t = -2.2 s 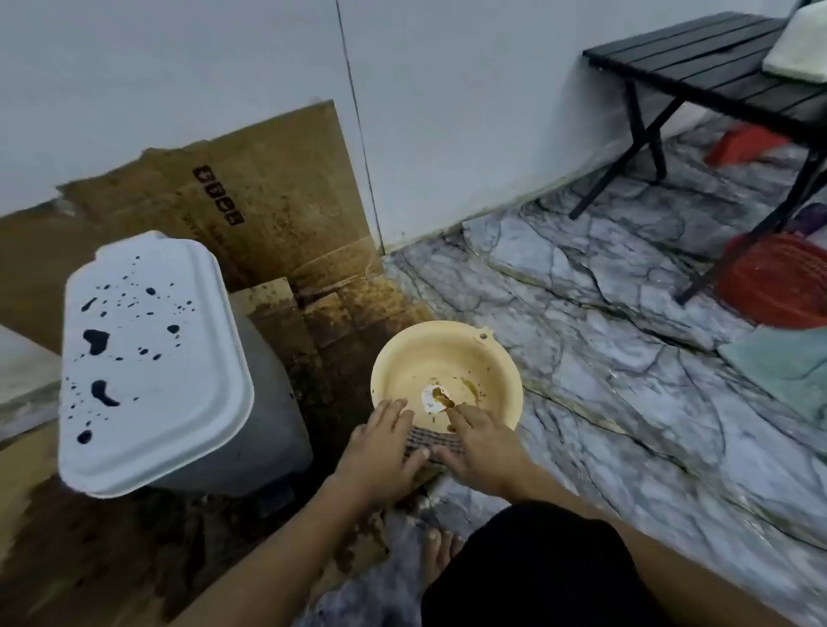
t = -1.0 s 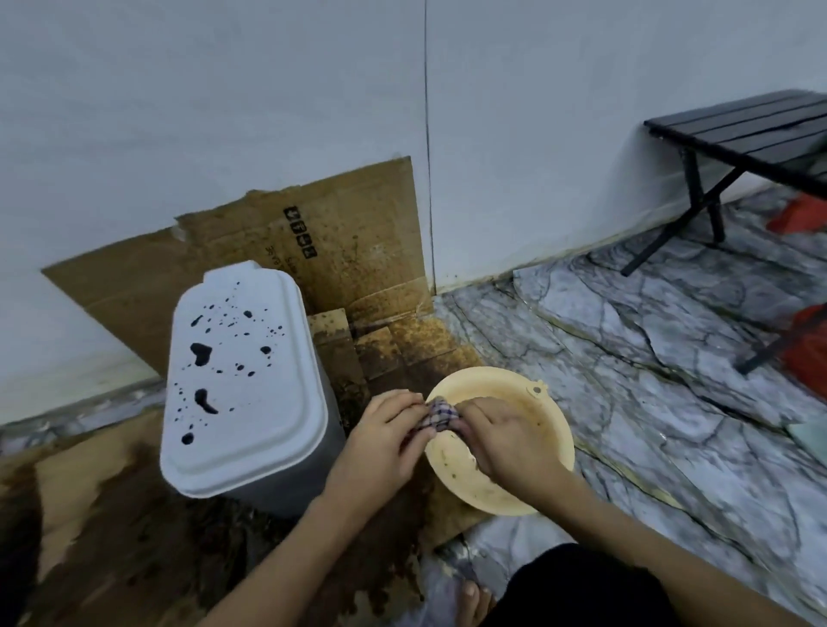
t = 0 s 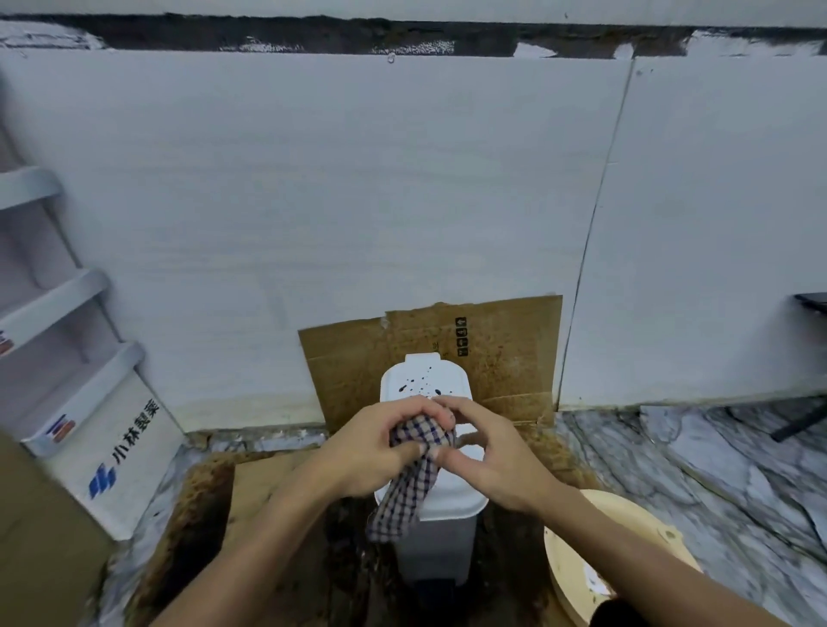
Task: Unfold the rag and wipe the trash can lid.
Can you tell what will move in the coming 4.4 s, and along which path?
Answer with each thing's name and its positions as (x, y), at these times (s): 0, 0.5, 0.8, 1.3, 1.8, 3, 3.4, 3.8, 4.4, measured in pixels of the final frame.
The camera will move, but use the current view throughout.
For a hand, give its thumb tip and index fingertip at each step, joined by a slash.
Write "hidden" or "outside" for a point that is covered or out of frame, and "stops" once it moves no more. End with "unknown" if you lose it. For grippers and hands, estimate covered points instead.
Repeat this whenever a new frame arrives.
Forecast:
checkered rag: (413, 472) (424, 462) (424, 461) (430, 412) (420, 415) (408, 441) (408, 453) stops
gray trash can with white lid: (433, 476) (433, 476) (433, 476) (433, 476) (433, 455) stops
left hand: (421, 436)/(450, 422) (388, 431)/(398, 413) (384, 427)/(402, 428) (398, 381)/(409, 358) (443, 489)/(377, 418) (445, 500)/(383, 428) (436, 496)/(394, 428) (443, 498)/(385, 424) (430, 489)/(404, 435)
right hand: (430, 447)/(425, 412) (439, 431)/(441, 395) (447, 440)/(431, 434) (450, 409)/(445, 367) (397, 402)/(411, 375) (393, 428)/(396, 399) (388, 451)/(391, 414) (382, 459)/(383, 413) (383, 462)/(383, 426)

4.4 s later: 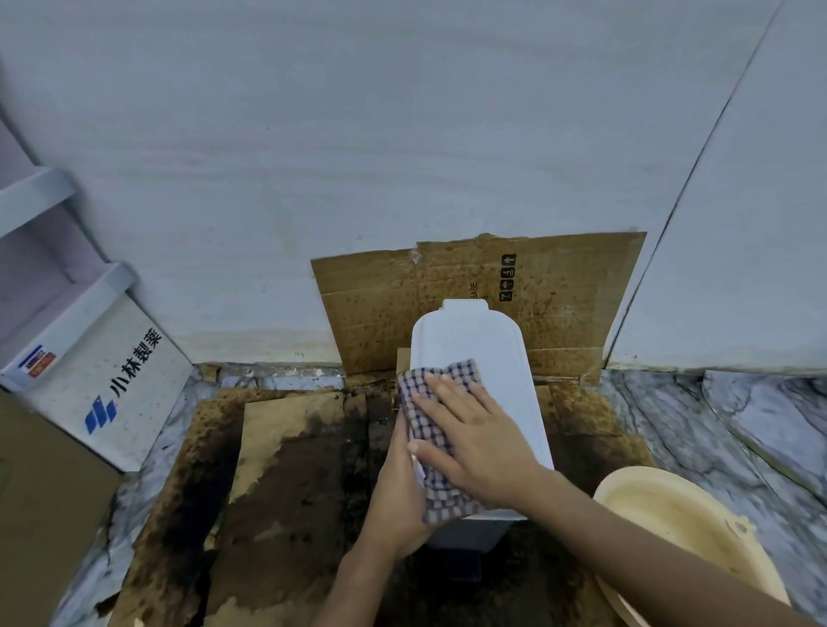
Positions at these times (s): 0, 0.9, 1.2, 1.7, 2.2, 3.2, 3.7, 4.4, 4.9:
checkered rag: (442, 437) (440, 427) (476, 374) (471, 395) (453, 424) (447, 397) (444, 363) (450, 419) (485, 345)
left hand: (473, 478)/(442, 406) (485, 510)/(419, 400) (491, 503)/(417, 391) (488, 510)/(416, 393) (478, 528)/(413, 402) (495, 505)/(417, 392) (497, 491)/(428, 392) (496, 514)/(425, 397) (489, 492)/(432, 388)
right hand: (415, 442)/(414, 391) (399, 449)/(426, 375) (440, 379)/(479, 327) (425, 415)/(462, 346) (404, 449)/(445, 366) (415, 404)/(431, 351) (422, 362)/(427, 324) (431, 423)/(423, 380) (472, 330)/(481, 303)

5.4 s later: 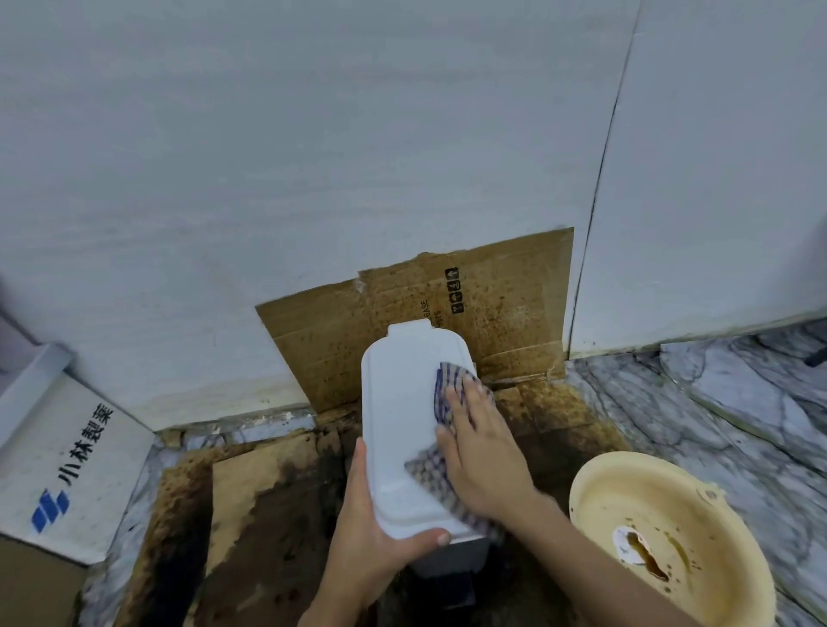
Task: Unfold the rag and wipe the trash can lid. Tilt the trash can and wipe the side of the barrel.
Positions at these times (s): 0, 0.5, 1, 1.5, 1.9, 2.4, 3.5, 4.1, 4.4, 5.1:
checkered rag: (452, 446) (403, 428) (448, 426) (513, 478) (498, 488) (364, 487) (410, 443) (375, 408) (424, 446) (396, 411)
gray trash can with white lid: (426, 447) (429, 444) (433, 451) (432, 459) (389, 469) (362, 463) (353, 458) (353, 457) (357, 460) (367, 458)
left hand: (451, 531)/(381, 427) (454, 541)/(361, 429) (448, 528)/(384, 422) (472, 526)/(403, 418) (397, 489)/(344, 419) (339, 491)/(314, 405) (322, 501)/(310, 408) (322, 502)/(314, 409) (315, 505)/(307, 415) (328, 502)/(319, 410)
right hand: (441, 420)/(453, 378) (378, 429)/(377, 385) (426, 416)/(425, 380) (510, 440)/(499, 427) (502, 436)/(482, 437) (374, 463)/(362, 439) (397, 442)/(405, 417) (376, 396)/(379, 376) (413, 448)/(417, 424) (390, 399)/(393, 383)

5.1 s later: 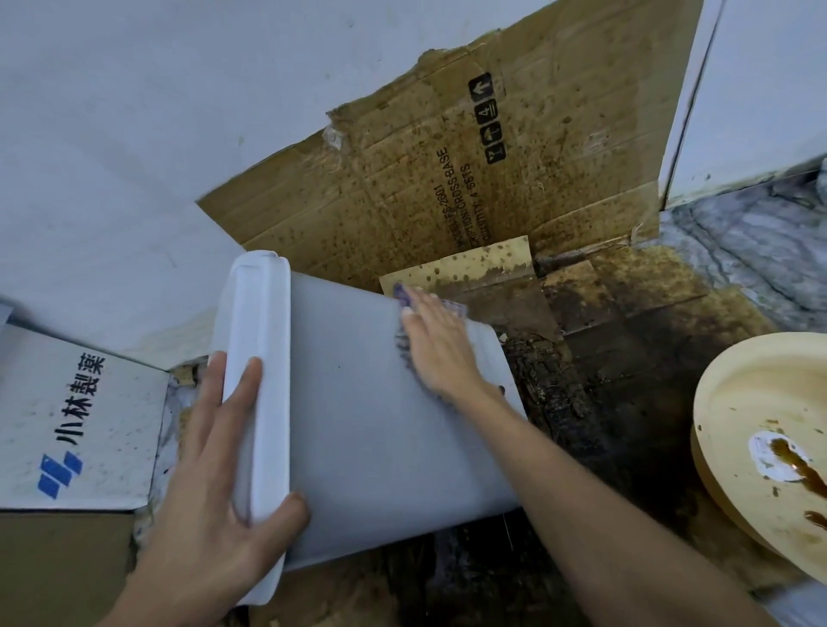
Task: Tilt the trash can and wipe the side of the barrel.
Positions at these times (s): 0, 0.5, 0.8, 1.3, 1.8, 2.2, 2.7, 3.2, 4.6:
checkered rag: (421, 321) (420, 345) (449, 451) (481, 481) (493, 482) (337, 454) (347, 381) (416, 340) (456, 394)
gray trash can with white lid: (368, 420) (362, 422) (358, 427) (366, 427) (367, 425) (366, 424) (364, 424) (339, 434) (384, 491)
left hand: (307, 509)/(271, 351) (304, 509)/(264, 353) (293, 505)/(253, 361) (286, 505)/(251, 365) (305, 505)/(265, 357) (265, 472)/(256, 360) (268, 456)/(261, 351) (292, 483)/(252, 374) (303, 351)/(228, 223)
right hand: (409, 305)/(411, 280) (392, 335)/(406, 302) (439, 473)/(433, 422) (473, 488)/(470, 438) (487, 475)/(488, 435) (309, 476)/(297, 411) (311, 375)/(320, 322) (396, 308)/(396, 300) (451, 376)/(432, 325)

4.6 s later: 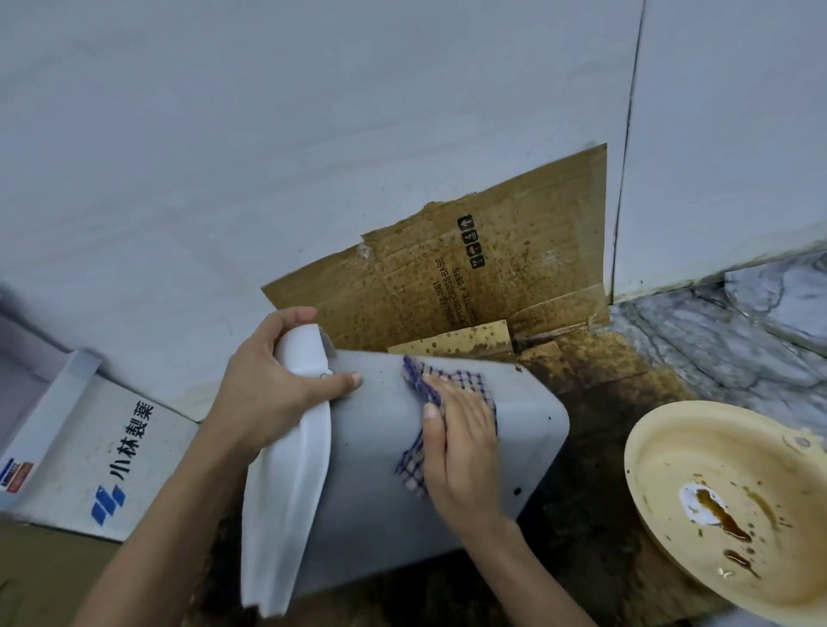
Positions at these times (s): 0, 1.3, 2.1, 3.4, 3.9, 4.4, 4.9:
checkered rag: (437, 416) (471, 348) (464, 376) (410, 436) (447, 321) (468, 341) (533, 355)
gray trash can with white lid: (394, 463) (414, 396) (419, 390) (402, 396) (388, 405) (402, 401) (404, 404)
left hand: (359, 381)/(320, 316) (363, 366)/(346, 331) (359, 353)/(349, 322) (328, 361)/(319, 331) (323, 370)/(314, 336) (340, 380)/(331, 339) (335, 389)/(326, 350)
right hand: (434, 404)/(425, 376) (447, 335)/(448, 309) (444, 374)/(438, 339) (418, 440)/(391, 432) (457, 281)/(438, 272) (455, 316)/(446, 312) (536, 355)/(529, 353)

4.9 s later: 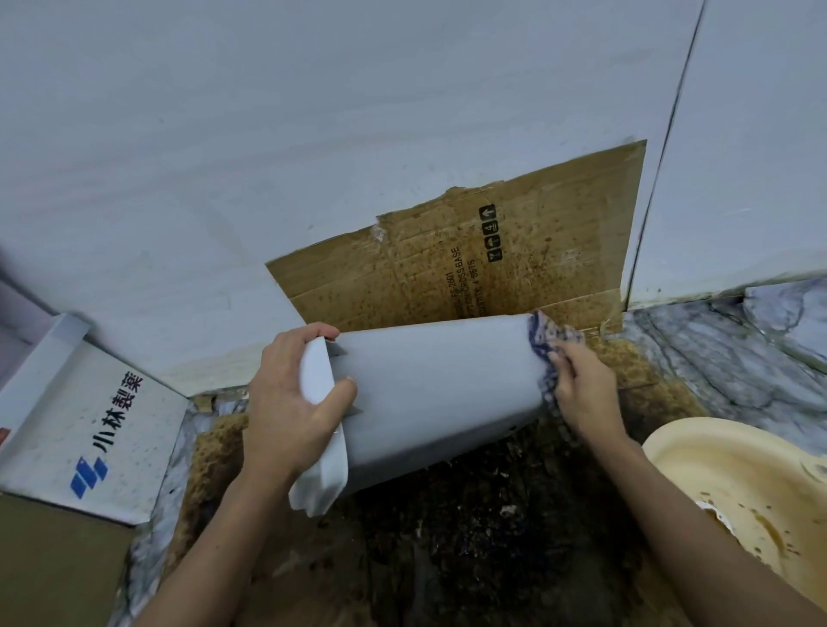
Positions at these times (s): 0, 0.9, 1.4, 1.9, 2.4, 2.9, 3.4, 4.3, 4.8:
checkered rag: (552, 358) (587, 348) (467, 345) (538, 268) (488, 338) (539, 312) (445, 371) (455, 444) (447, 462)
gray trash can with white lid: (420, 401) (429, 401) (426, 398) (428, 397) (418, 403) (420, 400) (444, 424) (428, 476) (407, 483)
left hand: (347, 380)/(339, 335) (349, 380)/(343, 332) (349, 373)/(344, 327) (345, 376)/(339, 329) (338, 378)/(331, 333) (337, 385)/(331, 337) (354, 360)/(345, 325) (350, 420)/(337, 396) (334, 446)/(307, 437)
right hand: (556, 358)/(548, 355) (602, 315)/(597, 338) (472, 388)/(459, 356) (555, 259)/(540, 262) (487, 364)/(478, 339) (560, 284)/(556, 305) (459, 351)/(440, 367) (456, 459)/(447, 431) (446, 477)/(442, 464)

